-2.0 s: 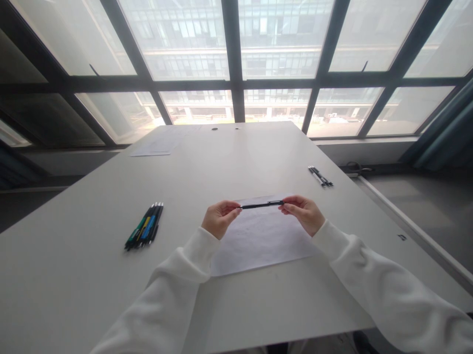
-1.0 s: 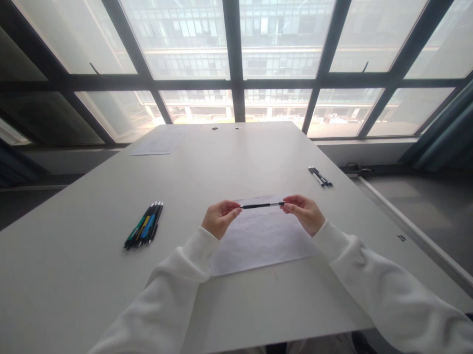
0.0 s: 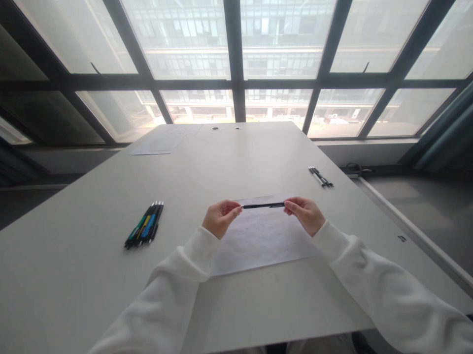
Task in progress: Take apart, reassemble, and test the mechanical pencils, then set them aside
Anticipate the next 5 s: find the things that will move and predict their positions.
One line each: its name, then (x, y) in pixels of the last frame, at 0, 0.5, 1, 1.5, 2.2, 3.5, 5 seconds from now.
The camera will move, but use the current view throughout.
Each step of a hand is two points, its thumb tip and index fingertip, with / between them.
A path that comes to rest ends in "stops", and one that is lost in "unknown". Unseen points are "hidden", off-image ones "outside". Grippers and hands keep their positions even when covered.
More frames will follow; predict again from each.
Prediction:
right hand: (287, 203)/(284, 205) (288, 202)/(285, 208) (288, 202)/(285, 207) (288, 202)/(285, 205) (280, 210)/(276, 208) stops

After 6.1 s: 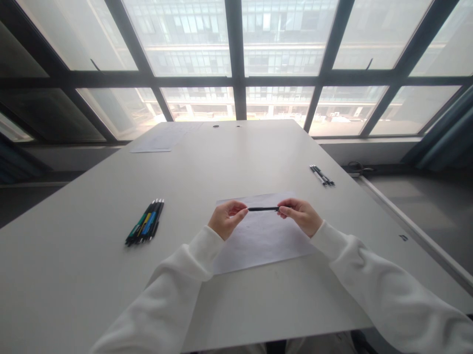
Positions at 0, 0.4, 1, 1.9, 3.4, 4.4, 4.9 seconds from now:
black mechanical pencil (barrel): (268, 208) (268, 208) (268, 208) (268, 208) (269, 209) (273, 206) (293, 197)
left hand: (248, 212)/(247, 210) (247, 212)/(247, 209) (247, 212)/(247, 210) (248, 213)/(248, 206) (247, 213)/(247, 209) (244, 212)/(245, 205) (233, 205)/(236, 203)
right hand: (282, 208)/(279, 207) (281, 208)/(279, 208) (282, 208)/(279, 207) (282, 208)/(279, 207) (282, 208)/(279, 207) (288, 204)/(285, 204) (306, 196)/(303, 195)

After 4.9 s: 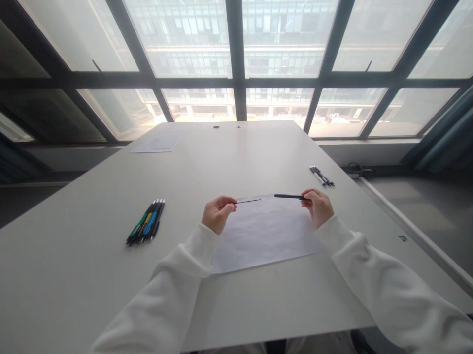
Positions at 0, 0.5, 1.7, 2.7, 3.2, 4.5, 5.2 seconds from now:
black mechanical pencil (barrel): (293, 197) (273, 208) (271, 202) stops
thin inner refill tube: (246, 202) (250, 201) (264, 212) (267, 218) (267, 219) (271, 219) (271, 218)
small pencil tip cone: (234, 204) (238, 204) (249, 213) (257, 220) (256, 220) (244, 217) (244, 217)
left hand: (234, 205)/(236, 203) (239, 206)/(240, 204) (249, 217)/(251, 212) (259, 225)/(261, 223) (257, 223)/(260, 221) (247, 231)/(240, 213) (251, 225)/(252, 212)
right hand: (306, 196)/(303, 195) (285, 209)/(281, 206) (280, 213)/(275, 213) (270, 228)/(265, 221) (271, 222)/(268, 224) (284, 212)/(283, 215) (278, 218)/(277, 219)

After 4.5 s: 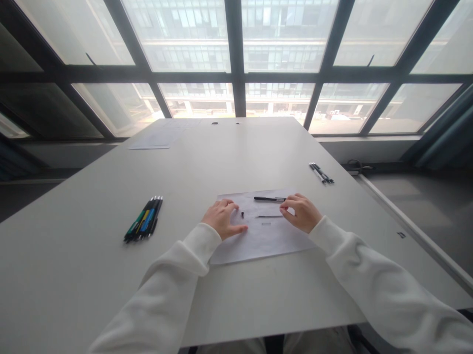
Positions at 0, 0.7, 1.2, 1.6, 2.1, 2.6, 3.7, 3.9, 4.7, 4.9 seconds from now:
small metal spring: (266, 224) (266, 224) (266, 224) (266, 224) (266, 224) (264, 224) (254, 215) (247, 208) (253, 213) (254, 213)
left hand: (245, 228)/(239, 210) (249, 222)/(251, 209) (245, 221)/(243, 212) (245, 222)/(243, 214) (249, 224)/(251, 214) (259, 230)/(267, 230) (253, 218)/(253, 219) (244, 211)/(247, 209) (248, 215)/(252, 215) (248, 215)/(253, 215)

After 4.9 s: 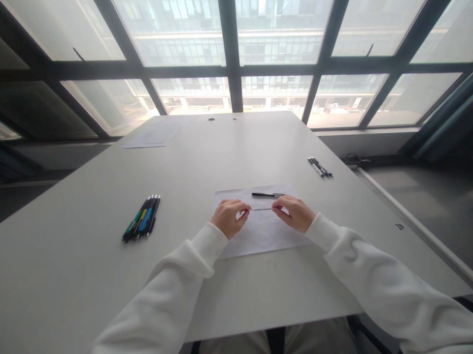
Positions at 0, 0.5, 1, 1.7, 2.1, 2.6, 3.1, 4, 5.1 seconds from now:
black mechanical pencil (barrel): (268, 195) (268, 195) (268, 195) (268, 195) (268, 195) (268, 195) (268, 195) (269, 194) (283, 190)
thin inner refill tube: (266, 208) (265, 211) (268, 204) (266, 206) (263, 208) (263, 209) (263, 210) (258, 206) (245, 198)
small pencil tip cone: (240, 210) (240, 210) (240, 210) (246, 205) (250, 209) (251, 209) (252, 211) (246, 209) (234, 202)
left hand: (247, 212)/(251, 212) (253, 214)/(257, 214) (241, 210)/(237, 206) (244, 209)/(249, 207) (248, 212)/(254, 209) (250, 212)/(255, 210) (252, 214)/(256, 211) (247, 210)/(249, 211) (234, 203)/(236, 203)
right hand: (276, 209)/(274, 211) (272, 212)/(270, 214) (278, 205)/(276, 208) (277, 206)/(275, 209) (274, 209)/(272, 211) (273, 209)/(271, 212) (273, 211)/(271, 213) (282, 200)/(279, 191) (298, 189)/(294, 188)

